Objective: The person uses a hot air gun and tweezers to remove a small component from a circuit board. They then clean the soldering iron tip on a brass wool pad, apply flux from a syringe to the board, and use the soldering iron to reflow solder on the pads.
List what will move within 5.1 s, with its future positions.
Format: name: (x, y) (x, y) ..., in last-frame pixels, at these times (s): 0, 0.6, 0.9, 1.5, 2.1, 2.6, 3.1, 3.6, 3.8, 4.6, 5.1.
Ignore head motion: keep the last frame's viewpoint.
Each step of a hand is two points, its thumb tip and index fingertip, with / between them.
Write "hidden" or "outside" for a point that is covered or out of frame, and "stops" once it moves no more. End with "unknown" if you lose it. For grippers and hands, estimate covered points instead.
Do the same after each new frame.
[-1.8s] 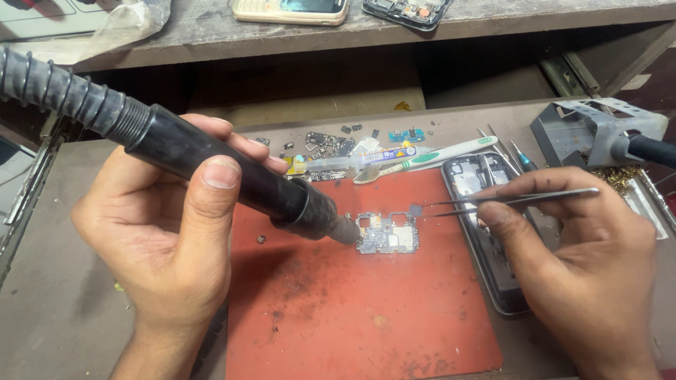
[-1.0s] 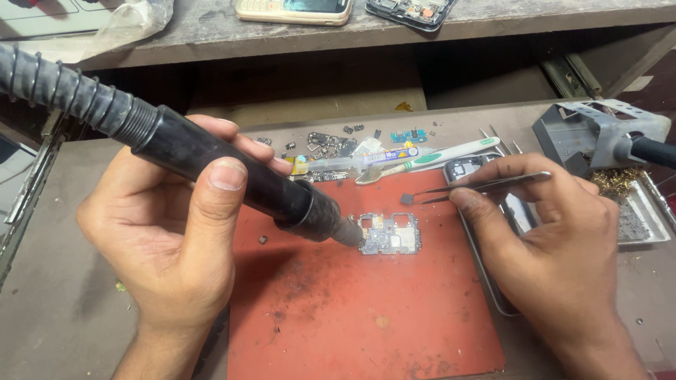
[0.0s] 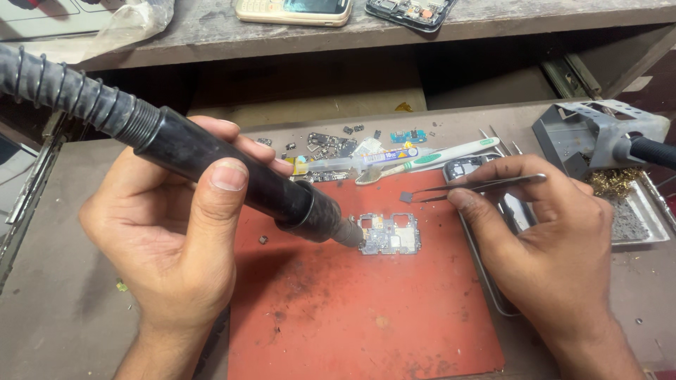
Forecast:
black hot air gun: (232, 172) (233, 172) (233, 173) (234, 172) (220, 166) (238, 172) (230, 168) (156, 171) outside hidden outside
metal tweezers: (478, 187) (478, 188) (478, 188) (492, 187) (458, 220) (459, 219) (465, 217) (502, 201) (523, 200) outside outside
left hand: (234, 160)/(233, 144) (233, 161)/(233, 144) (233, 161)/(233, 144) (234, 161)/(233, 144) (223, 155)/(222, 137) (236, 165)/(234, 143) (228, 161)/(223, 136) (111, 180)/(51, 114) unknown
right hand: (460, 192)/(478, 178) (458, 195)/(476, 179) (461, 195)/(476, 176) (469, 195)/(484, 174) (441, 234)/(451, 210) (441, 234)/(452, 211) (450, 229)/(459, 207) (472, 209)/(494, 179) (468, 192)/(510, 173) outside outside

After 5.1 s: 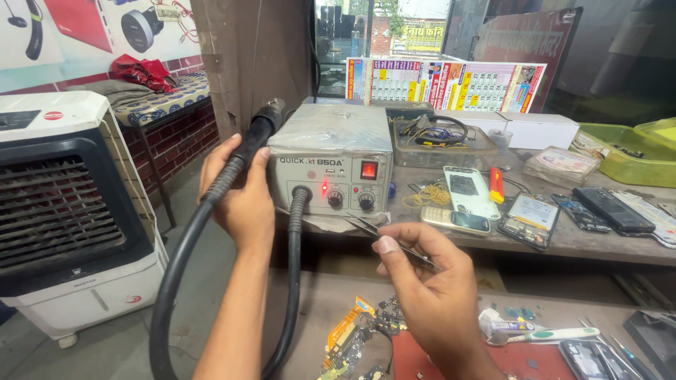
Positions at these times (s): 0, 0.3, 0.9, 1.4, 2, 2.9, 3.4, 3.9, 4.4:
black hot air gun: (250, 145) (261, 127) (245, 94) (292, 111) (292, 111) (292, 111) hidden hidden hidden
metal tweezers: (394, 242) (393, 207) (333, 62) (425, 70) (550, 109) outside outside outside outside
left hand: (263, 151)/(240, 140) (265, 139)/(249, 129) (235, 129)/(231, 117) (369, 140)/(317, 111) (447, 131)/(445, 102) (641, 243)/(667, 197) outside (661, 355)/outside (669, 351)/outside
right hand: (384, 245)/(379, 237) (382, 204)/(377, 197) (328, 62)/(324, 46) (420, 70)/(413, 55) (546, 109)/(533, 95) outside outside outside outside

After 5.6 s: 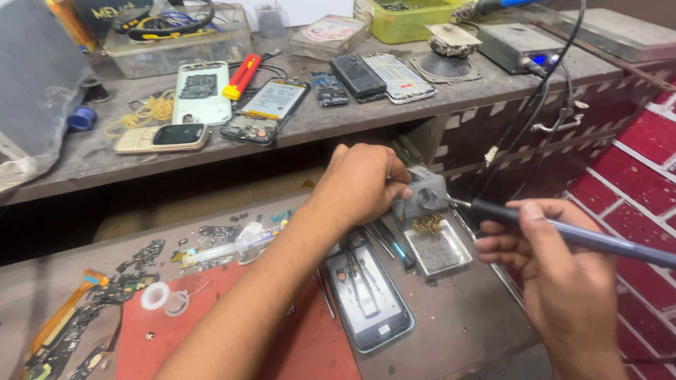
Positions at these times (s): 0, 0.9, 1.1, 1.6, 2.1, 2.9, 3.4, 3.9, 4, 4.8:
blue soldering iron: (565, 230) (500, 245) (501, 256) (524, 266) (494, 260) (502, 254) (496, 264) (495, 263) (492, 259) (498, 250)
right hand: (524, 212)/(509, 210) (444, 229)/(446, 216) (442, 230)/(444, 223) (460, 238)/(457, 236) (444, 236)/(446, 224) (445, 231)/(447, 221) (446, 236)/(449, 223) (442, 233)/(445, 224) (438, 237)/(440, 226) (442, 227)/(443, 219)

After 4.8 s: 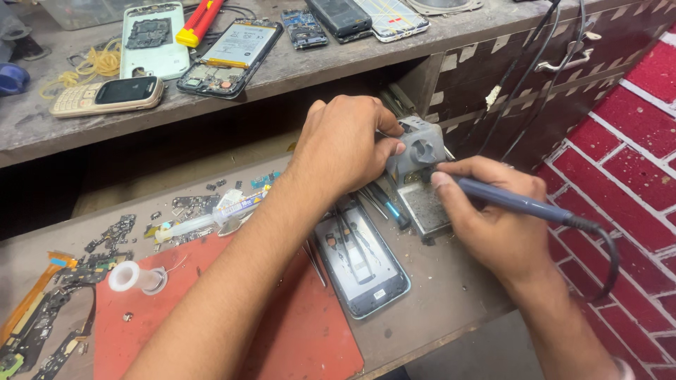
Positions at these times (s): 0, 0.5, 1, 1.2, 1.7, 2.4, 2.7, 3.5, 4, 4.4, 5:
blue soldering iron: (502, 197) (494, 212) (509, 196) (498, 209) (547, 202) (535, 234) (425, 247) (356, 242) (355, 245) stops
white solder wire spool: (137, 279) (137, 279) (137, 279) (137, 279) (137, 279) (137, 279) (142, 277) (156, 272) (189, 241) (194, 249) (186, 253)
left hand: (400, 146)/(395, 135) (400, 146)/(396, 135) (403, 146)/(398, 135) (402, 146)/(397, 135) (401, 147)/(399, 136) (357, 142)/(359, 121) (171, 223)/(176, 185) (124, 298)/(125, 265) (161, 280)/(170, 248) (166, 290)/(177, 244) (164, 293)/(178, 250)
right hand: (439, 175)/(440, 167) (436, 180)/(440, 171) (443, 177)/(442, 173) (443, 180)/(445, 176) (484, 179)/(474, 177) (510, 201)/(471, 205) (387, 235)/(368, 231) (313, 228)/(298, 220) (311, 240)/(305, 233) (321, 238)/(315, 229) (319, 241)/(310, 237)

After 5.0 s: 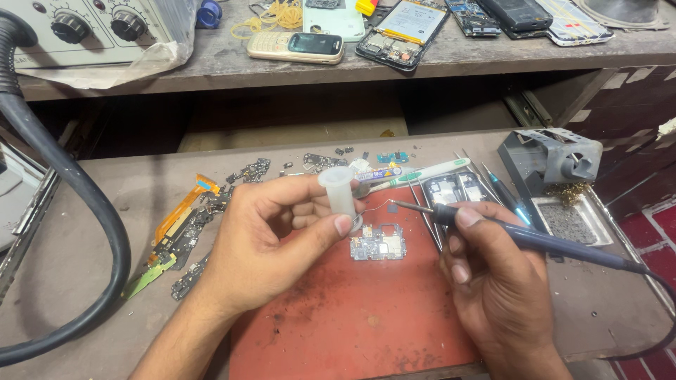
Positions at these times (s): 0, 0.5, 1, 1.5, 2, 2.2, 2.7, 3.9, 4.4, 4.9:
blue soldering iron: (513, 234) (514, 235) (513, 237) (512, 237) (529, 235) (558, 233) (643, 226) (628, 236) (643, 240) (612, 230)
white solder wire spool: (342, 197) (342, 200) (343, 200) (342, 200) (328, 190) (307, 199) (308, 212) stops
flux syringe with blue label: (372, 176) (372, 176) (372, 176) (372, 176) (372, 176) (372, 176) (372, 176) (370, 155) (378, 137) (361, 140)
left hand: (343, 223)/(356, 190) (344, 225)/(358, 189) (344, 224)/(357, 189) (344, 225)/(357, 190) (327, 213)/(330, 190) (308, 211)/(301, 191) (308, 202)/(301, 162) (333, 155)/(361, 138) (345, 141)/(359, 134) (335, 161)/(338, 159)
right hand: (471, 218)/(459, 212) (471, 219)/(458, 214) (470, 220)/(457, 215) (469, 221)/(457, 215) (487, 219)/(469, 212) (517, 211)/(497, 204) (602, 203)/(574, 195) (582, 211)/(556, 201) (600, 215)/(565, 203) (576, 208)/(542, 199)

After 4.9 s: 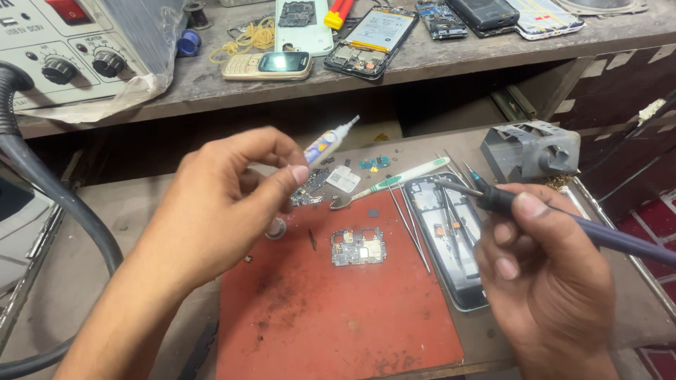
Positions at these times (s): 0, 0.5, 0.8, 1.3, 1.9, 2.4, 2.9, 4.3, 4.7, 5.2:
blue soldering iron: (573, 226) (543, 214) (540, 215) (528, 217) (526, 219) (525, 220) (521, 220) (515, 224) stops
flux syringe with blue label: (312, 154) (328, 198) (312, 176) (293, 177) (274, 194) (272, 195) (272, 189) (281, 195) stops
left hand: (299, 174)/(304, 172) (338, 255)/(357, 172) (330, 181)/(337, 167) (305, 166)/(247, 88) (307, 193)/(280, 110) (311, 218)/(258, 113) (303, 204)/(226, 113) (309, 207)/(243, 127) stops
right hand: (537, 206)/(505, 199) (496, 193)/(482, 186) (492, 192)/(478, 187) (484, 196)/(467, 191) (481, 198)/(465, 191) (481, 198)/(465, 191) (477, 198)/(462, 192) (470, 202)/(454, 195) stops

